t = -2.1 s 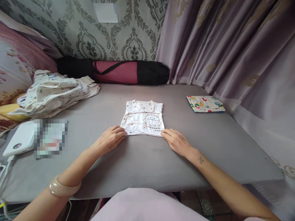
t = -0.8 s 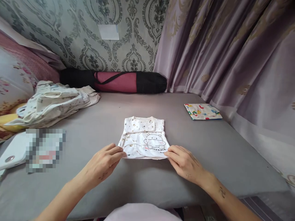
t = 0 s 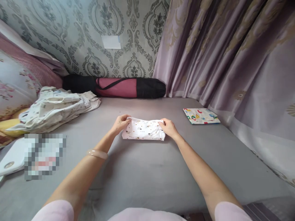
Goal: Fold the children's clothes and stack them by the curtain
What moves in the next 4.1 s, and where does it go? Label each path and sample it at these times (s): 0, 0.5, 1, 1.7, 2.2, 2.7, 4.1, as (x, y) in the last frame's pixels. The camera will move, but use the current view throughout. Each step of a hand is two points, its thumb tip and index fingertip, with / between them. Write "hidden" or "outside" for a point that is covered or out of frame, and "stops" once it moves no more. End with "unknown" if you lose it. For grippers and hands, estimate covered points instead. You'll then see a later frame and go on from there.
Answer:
left hand: (132, 119)/(132, 119) (128, 121)/(128, 118) (126, 120)/(124, 119) (139, 128)/(136, 122) (137, 128)/(129, 122) (135, 128)/(128, 122) (123, 119)/(126, 121)
right hand: (159, 123)/(158, 123) (161, 120)/(159, 122) (162, 122)/(162, 123) (142, 130)/(145, 123) (148, 128)/(149, 122) (156, 128)/(157, 122) (137, 130)/(137, 123)

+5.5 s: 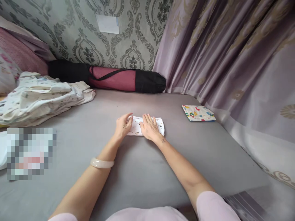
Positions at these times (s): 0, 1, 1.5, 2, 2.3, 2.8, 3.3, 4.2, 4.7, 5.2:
white dotted baby shirt with cartoon print: (144, 126) (144, 126) (144, 126) (142, 124) (136, 124) (132, 122) (131, 126) (133, 126) (133, 125) (136, 124)
left hand: (132, 117)/(133, 114) (141, 124)/(142, 120) (143, 126)/(143, 121) (143, 127)/(144, 119) (138, 127)/(143, 123) (127, 116)/(125, 123) (127, 124)/(125, 122) (119, 118)/(117, 119) (123, 121)/(122, 122) (128, 121)/(124, 123)
right hand: (141, 123)/(143, 115) (163, 123)/(165, 124) (158, 125)/(161, 127) (152, 118)/(151, 116) (136, 118)/(135, 115) (125, 124)/(124, 126) (130, 116)/(129, 111) (117, 127)/(121, 118) (121, 135)/(124, 127) (146, 117)/(143, 117)

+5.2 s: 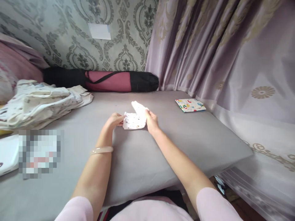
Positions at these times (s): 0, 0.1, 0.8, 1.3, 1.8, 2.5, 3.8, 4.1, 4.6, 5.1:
white dotted baby shirt with cartoon print: (136, 118) (139, 119) (142, 121) (144, 119) (145, 104) (142, 124) stops
left hand: (129, 117)/(125, 119) (129, 118)/(125, 120) (130, 116)/(125, 116) (131, 114)/(128, 114) (128, 104)/(128, 102) (127, 124)/(133, 122) (123, 126)/(122, 120) (122, 126)/(122, 121) (118, 123)/(119, 120) (119, 124)/(121, 123)
right hand: (145, 110)/(142, 111) (153, 113)/(151, 112) (155, 114)/(155, 112) (153, 114)/(153, 112) (160, 103)/(159, 102) (156, 121)/(150, 118) (137, 123)/(137, 116) (137, 123)/(137, 116) (122, 122)/(124, 115) (125, 124)/(124, 118)

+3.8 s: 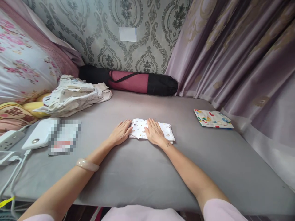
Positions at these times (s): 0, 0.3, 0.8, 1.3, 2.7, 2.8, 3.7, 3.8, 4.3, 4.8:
white dotted baby shirt with cartoon print: (150, 130) (149, 130) (150, 130) (155, 132) (204, 132) (215, 131) (236, 114) (234, 113) (225, 115) (226, 116)
right hand: (145, 128)/(148, 120) (145, 127)/(148, 121) (132, 124)/(135, 117) (134, 127)/(134, 120) (192, 130)/(195, 131) (204, 132)/(205, 132) (239, 118)/(235, 114) (238, 117)/(233, 114) (233, 120)/(228, 117) (215, 113)/(216, 113)

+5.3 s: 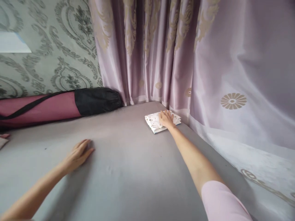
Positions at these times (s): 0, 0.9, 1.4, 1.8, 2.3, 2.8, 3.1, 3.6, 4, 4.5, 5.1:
left hand: (92, 149)/(93, 140) (64, 165)/(68, 154) (55, 172)/(62, 160) outside outside outside outside outside unknown

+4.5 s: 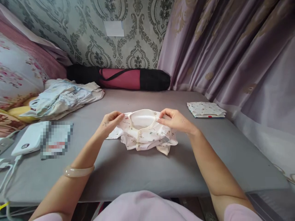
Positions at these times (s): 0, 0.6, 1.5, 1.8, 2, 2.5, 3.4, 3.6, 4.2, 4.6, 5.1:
cream patterned long-sleeved baby cardigan: (145, 132) (141, 135) (140, 130) (140, 130) (141, 131) (143, 124) (146, 101) (143, 101) (143, 103) (150, 90) (147, 119)
left hand: (126, 115)/(125, 119) (121, 120)/(122, 122) (114, 118)/(116, 121) (121, 122)/(117, 123) (122, 122)/(117, 126) (123, 102)/(124, 101) (120, 73)/(120, 79) (122, 70)/(124, 76) (124, 67)/(126, 72) (127, 60)/(128, 68) (110, 73)/(110, 75)
right hand: (158, 121)/(160, 119) (159, 125)/(160, 124) (162, 109)/(160, 109) (158, 110)/(157, 111) (155, 113)/(157, 114) (168, 100)/(168, 99) (176, 79)/(172, 79) (171, 78)/(168, 79) (171, 74)/(169, 77) (179, 63)/(175, 66) (187, 76)/(184, 79)

